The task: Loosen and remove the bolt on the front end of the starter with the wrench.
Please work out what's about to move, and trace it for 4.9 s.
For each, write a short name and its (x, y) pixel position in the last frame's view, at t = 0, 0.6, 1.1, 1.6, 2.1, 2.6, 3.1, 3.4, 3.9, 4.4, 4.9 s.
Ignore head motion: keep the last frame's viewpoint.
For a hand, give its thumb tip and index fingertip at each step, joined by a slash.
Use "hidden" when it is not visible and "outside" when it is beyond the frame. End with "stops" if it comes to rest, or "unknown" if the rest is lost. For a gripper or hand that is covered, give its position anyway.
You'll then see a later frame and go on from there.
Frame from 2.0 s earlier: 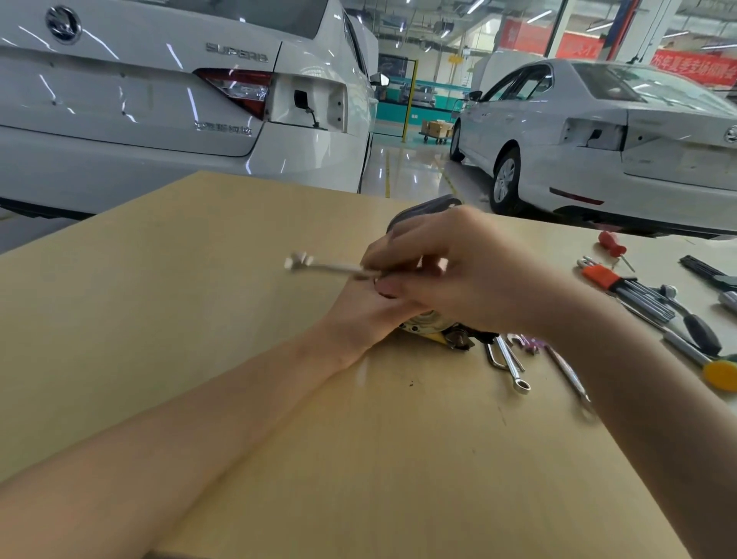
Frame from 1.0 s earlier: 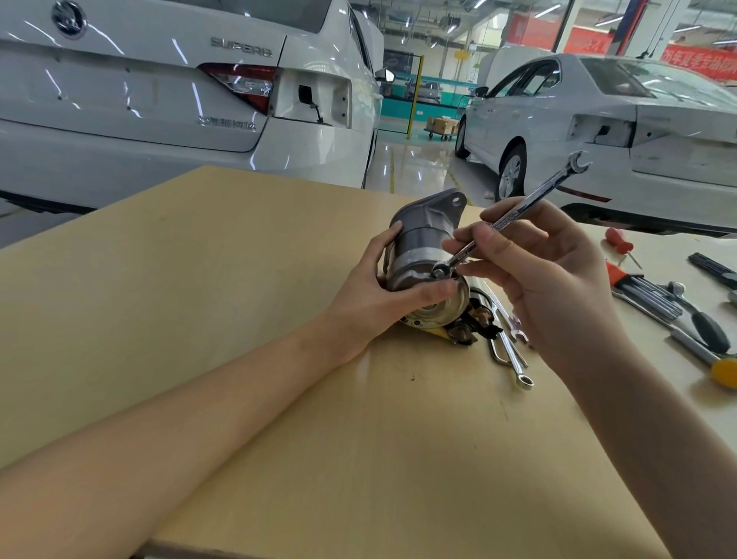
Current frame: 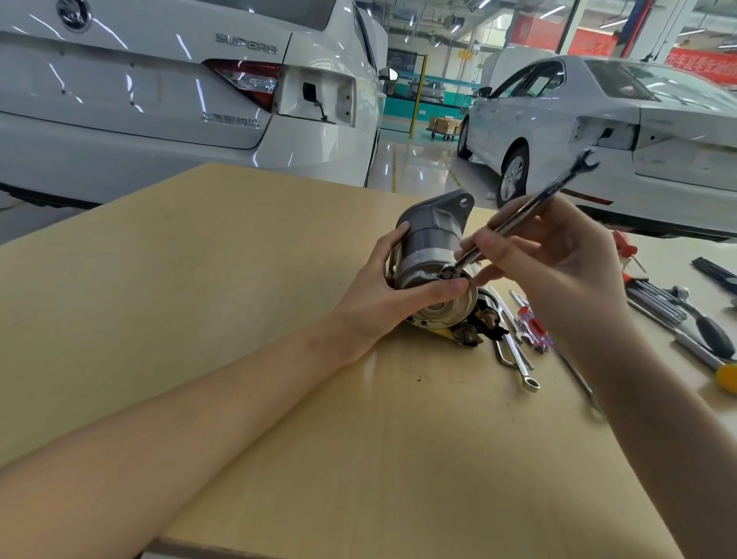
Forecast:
silver combination wrench: (521, 216) (447, 161) (525, 266) (528, 230) (503, 163) (535, 269) (528, 269) (394, 226) (489, 256) (477, 280) (452, 321)
starter drive housing with solenoid: (438, 216) (416, 218) (440, 215) (439, 214) (440, 213) (443, 213) (442, 215) (480, 326) (439, 218) stops
left hand: (461, 296)/(419, 220) (475, 320)/(426, 242) (470, 305)/(417, 223) (458, 294)/(415, 221) (468, 304)/(423, 227) (468, 297)/(419, 222) (457, 292)/(419, 220) (453, 296)/(436, 259) (473, 302)/(418, 225) (466, 299)/(418, 230) (462, 315)/(416, 227)
right hand: (475, 241)/(485, 223) (440, 219)/(419, 191) (502, 261)/(518, 257) (480, 244)/(502, 228) (484, 203)/(466, 187) (515, 262)/(514, 265) (503, 265)/(505, 264) (405, 253)/(383, 239) (479, 273)/(467, 275) (453, 280)/(453, 267) (465, 282)/(445, 264)

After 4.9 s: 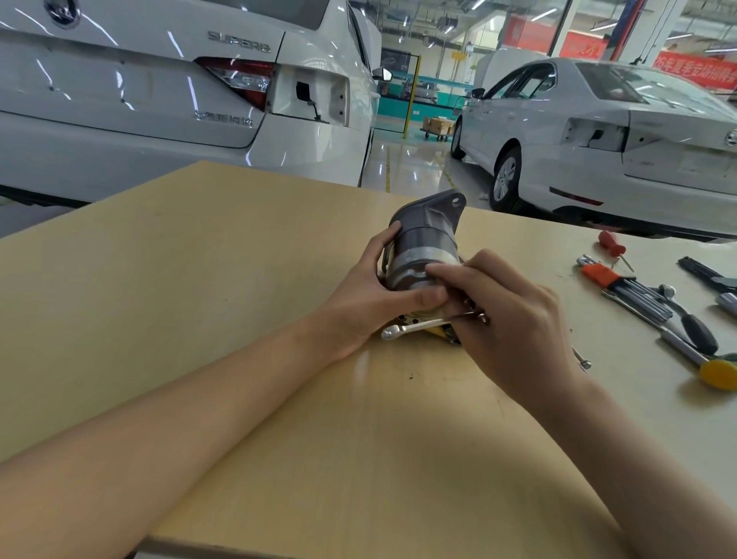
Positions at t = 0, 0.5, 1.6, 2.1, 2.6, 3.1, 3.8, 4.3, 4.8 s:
silver combination wrench: (443, 319) (446, 324) (460, 311) (457, 306) (439, 289) (440, 281) (524, 256) (533, 313) (514, 274)
starter drive housing with solenoid: (432, 214) (432, 215) (433, 213) (431, 214) (433, 214) (434, 214) (436, 218) (441, 226) (439, 233)
round metal end cap with yellow lead: (421, 287) (421, 287) (426, 286) (425, 287) (417, 295) (419, 296) (427, 293) (423, 293) (412, 302)
left hand: (454, 313)/(409, 227) (448, 313)/(409, 228) (456, 309)/(411, 224) (453, 301)/(410, 219) (406, 219)/(438, 231) (399, 219)/(432, 230) (414, 238)/(411, 222) (416, 239)/(443, 261) (408, 255)/(435, 274)
right hand: (457, 280)/(437, 262) (456, 282)/(439, 264) (443, 277)/(444, 253) (443, 277)/(445, 258) (422, 283)/(436, 270) (431, 288)/(438, 273) (489, 281)/(496, 284) (518, 335)/(537, 347) (503, 279)/(503, 304)

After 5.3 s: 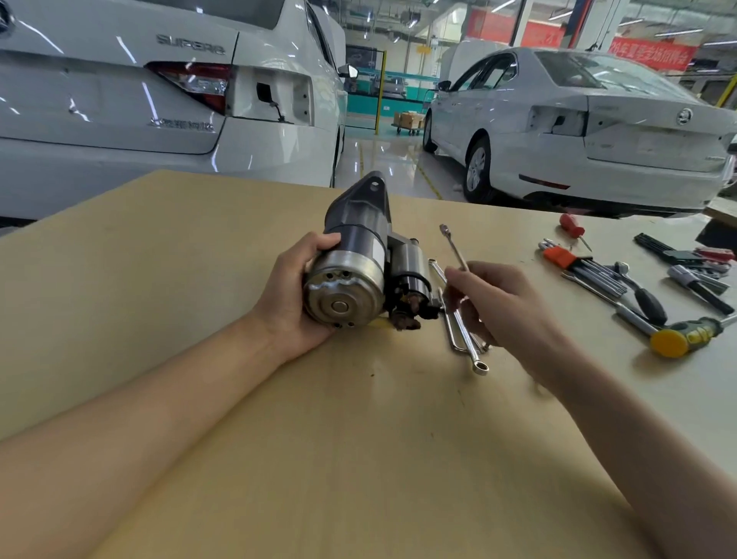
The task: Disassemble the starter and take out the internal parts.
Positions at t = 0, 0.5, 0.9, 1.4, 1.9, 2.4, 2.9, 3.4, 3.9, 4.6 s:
silver combination wrench: (463, 265) (448, 271) (438, 266) (451, 260) (455, 260) (466, 267) (429, 213) (476, 224) (509, 225) (482, 228)
starter drive housing with solenoid: (375, 225) (352, 214) (352, 215) (356, 215) (354, 216) (350, 215) (367, 219) (401, 231) (429, 224) (407, 247)
black cylindrical motor casing: (355, 246) (325, 226) (326, 224) (330, 223) (327, 223) (325, 221) (331, 231) (370, 254) (386, 264) (317, 228)
round metal end cap with yellow lead: (344, 295) (320, 273) (321, 272) (325, 270) (321, 270) (323, 268) (315, 280) (355, 308) (361, 314) (298, 278)
left hand: (344, 242)/(375, 254) (310, 225)/(351, 236) (310, 224)/(355, 238) (316, 222)/(359, 238) (313, 220)/(358, 237) (312, 217)/(354, 232) (311, 229)/(361, 245) (354, 244)/(395, 269) (372, 245)/(414, 287) (298, 209)/(352, 238)
right hand: (444, 271)/(450, 305) (402, 280)/(420, 275) (392, 282)/(408, 277) (401, 277)/(415, 276) (414, 269)/(412, 272) (419, 269)/(419, 274) (391, 210)/(382, 269) (428, 222)/(420, 247) (458, 215)/(449, 237) (429, 228)/(422, 253)

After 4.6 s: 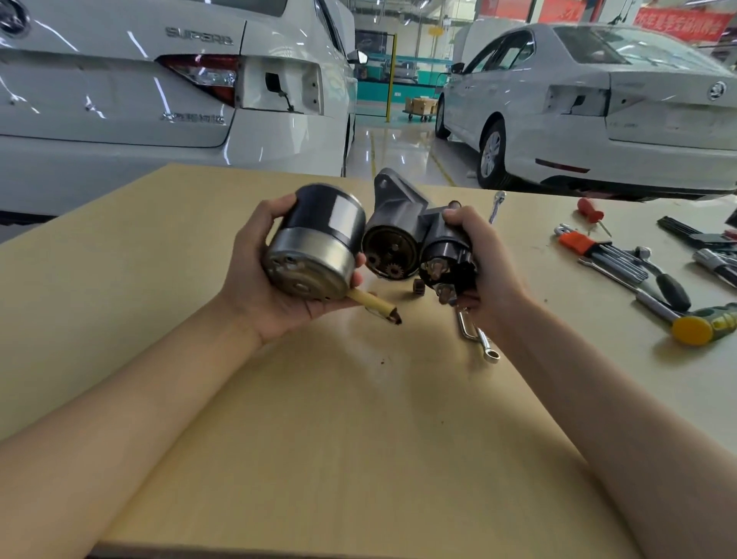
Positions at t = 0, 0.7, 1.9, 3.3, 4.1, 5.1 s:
silver combination wrench: (494, 213) (444, 232) (490, 202) (366, 341) (376, 347) (376, 347)
starter drive housing with solenoid: (417, 234) (383, 247) (425, 223) (405, 193) stops
black cylindrical motor casing: (326, 217) (225, 201) (244, 201) (276, 161) (335, 210) (279, 200)
round metal end cap with yellow lead: (307, 267) (224, 238) (247, 242) (287, 217) (359, 265) (387, 256)
left hand: (307, 198)/(361, 226) (195, 206)/(258, 201) (230, 201)/(279, 211) (258, 156)/(308, 167) (355, 206)/(392, 212) (256, 162)/(323, 195)
right hand: (440, 215)/(433, 241) (390, 252)/(411, 239) (445, 205)/(441, 226) (328, 296)/(343, 290) (366, 206)/(316, 219) (409, 220)/(357, 246)

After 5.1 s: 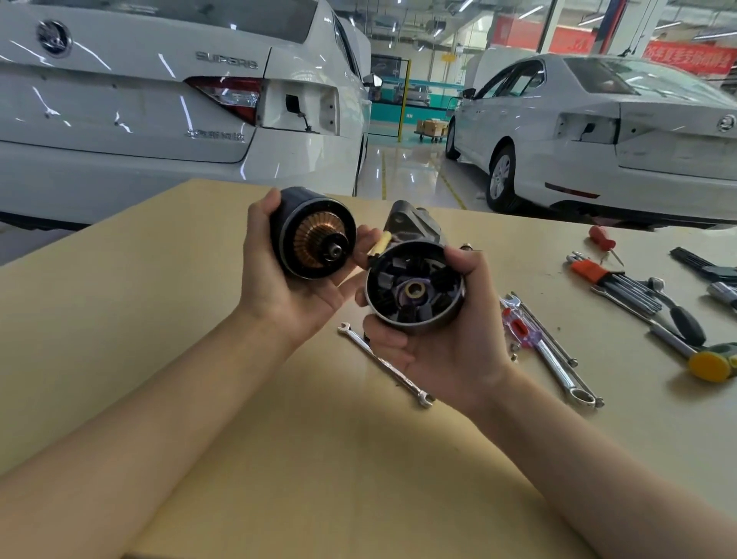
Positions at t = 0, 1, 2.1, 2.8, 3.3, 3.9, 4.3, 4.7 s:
black cylindrical motor casing: (306, 225) (233, 255) (386, 281) (432, 308) (402, 292) (268, 192) (203, 274) (216, 261)
round metal end cap with yellow lead: (415, 287) (272, 326) (214, 313) stops
copper-wound armature: (322, 241) (232, 230) (380, 239) (432, 276) (389, 361) (378, 336) (325, 331) (293, 312)
left hand: (287, 188)/(349, 222) (277, 256)/(219, 226) (431, 306)/(390, 204) (472, 328)/(425, 220) (437, 285)/(407, 227) (230, 145)/(252, 158) (220, 230)/(192, 250) (218, 235)/(199, 239)
right hand: (431, 249)/(379, 271) (292, 285)/(296, 312) (433, 221)/(375, 233) (423, 273)/(385, 271) (417, 240)/(371, 251) (351, 353)/(376, 266) (290, 325)/(324, 284) (252, 320)/(298, 266)

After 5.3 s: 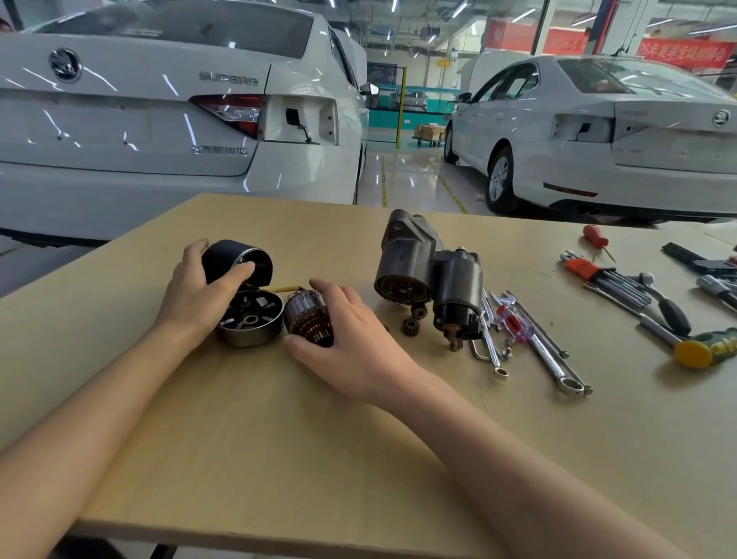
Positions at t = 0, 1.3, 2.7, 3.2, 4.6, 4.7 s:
starter drive housing with solenoid: (428, 274) (428, 274) (428, 219) (449, 211) (425, 247) (422, 247)
black cylindrical motor casing: (237, 265) (217, 271) stops
left hand: (246, 258)/(204, 235) (222, 293)/(219, 236) (425, 238)/(404, 208) (455, 261)/(403, 170) (373, 230)/(441, 252) (366, 229)/(435, 240)
right hand: (283, 332)/(307, 270) (287, 335)/(309, 273) (441, 266)/(484, 220) (441, 279)/(500, 230) (558, 303)/(556, 311) (555, 326)/(551, 330)

